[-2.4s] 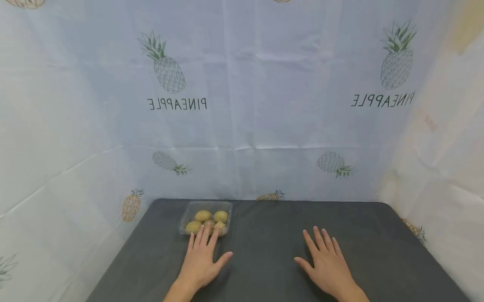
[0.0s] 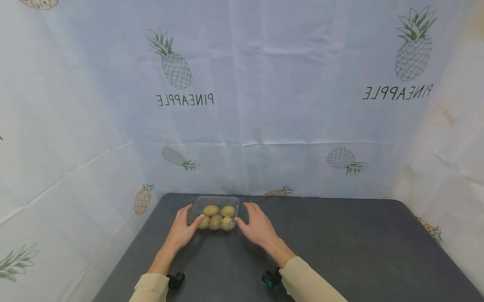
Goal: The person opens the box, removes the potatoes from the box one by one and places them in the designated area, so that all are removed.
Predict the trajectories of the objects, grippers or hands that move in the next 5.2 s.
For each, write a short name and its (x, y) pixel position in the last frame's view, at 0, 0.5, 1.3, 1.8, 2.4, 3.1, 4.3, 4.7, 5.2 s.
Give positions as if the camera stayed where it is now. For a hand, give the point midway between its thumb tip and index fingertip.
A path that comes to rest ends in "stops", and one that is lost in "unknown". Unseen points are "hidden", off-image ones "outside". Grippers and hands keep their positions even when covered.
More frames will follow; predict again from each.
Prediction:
clear plastic clamshell box: (216, 214) (216, 214) (216, 214) (222, 215) (232, 216) (245, 219) (276, 221) stops
yellow potato: (211, 211) (211, 211) (212, 211) (217, 212) (226, 214) (239, 216) (268, 217) stops
yellow potato: (203, 222) (202, 222) (203, 222) (207, 223) (218, 224) (231, 227) (262, 228) stops
left hand: (194, 212) (197, 213) (201, 215) (205, 217) (215, 219) (228, 221) (259, 222) stops
right hand: (239, 213) (234, 216) (230, 217) (236, 218) (247, 220) (263, 224) (296, 226) (298, 228) (301, 227)

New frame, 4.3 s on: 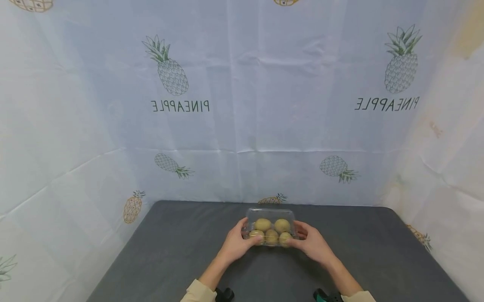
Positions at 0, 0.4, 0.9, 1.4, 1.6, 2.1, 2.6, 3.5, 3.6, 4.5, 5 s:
right hand: (291, 233) (293, 235) (295, 234) (287, 235) (286, 236) (285, 236) (284, 235) (286, 229) (285, 227) (289, 218) (294, 209)

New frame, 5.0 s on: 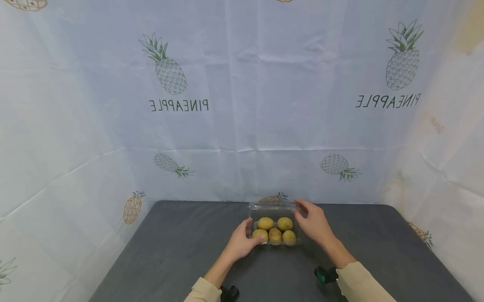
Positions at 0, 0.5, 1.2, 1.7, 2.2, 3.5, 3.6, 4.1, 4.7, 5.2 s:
right hand: (295, 208) (297, 201) (296, 200) (296, 204) (294, 209) (280, 210) (277, 211) (267, 217) (262, 221) (261, 222)

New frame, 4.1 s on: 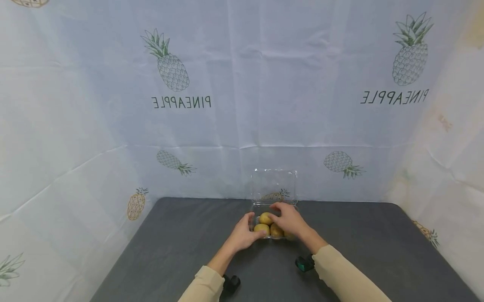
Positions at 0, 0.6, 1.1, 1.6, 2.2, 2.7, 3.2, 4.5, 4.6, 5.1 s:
yellow potato: (267, 218) (266, 218) (267, 216) (271, 214) (282, 213) (296, 211) (308, 209) (311, 214) stops
right hand: (269, 214) (264, 218) (264, 220) (267, 216) (280, 215) (295, 212) (309, 210) (314, 215) (314, 213) (310, 210)

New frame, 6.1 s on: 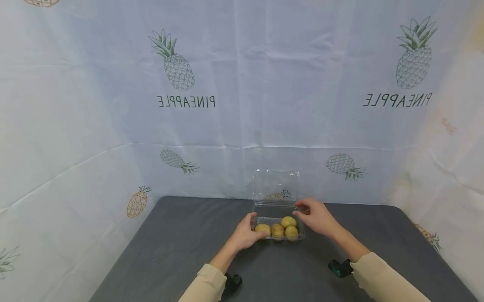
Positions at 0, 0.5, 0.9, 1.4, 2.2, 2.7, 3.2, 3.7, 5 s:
yellow potato: (262, 230) (262, 230) (262, 230) (262, 230) (262, 230) (261, 230) (263, 226) (270, 219) (299, 223)
right hand: (295, 213) (282, 216) (272, 220) (266, 226) (263, 230) (262, 233) (262, 229) (268, 222) (298, 223)

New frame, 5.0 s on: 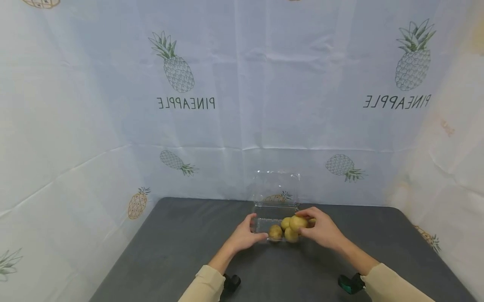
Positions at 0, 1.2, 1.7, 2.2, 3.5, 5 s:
yellow potato: (299, 224) (316, 233) stops
right hand: (298, 224) (317, 233) (319, 231) (315, 226) (292, 226) (272, 233)

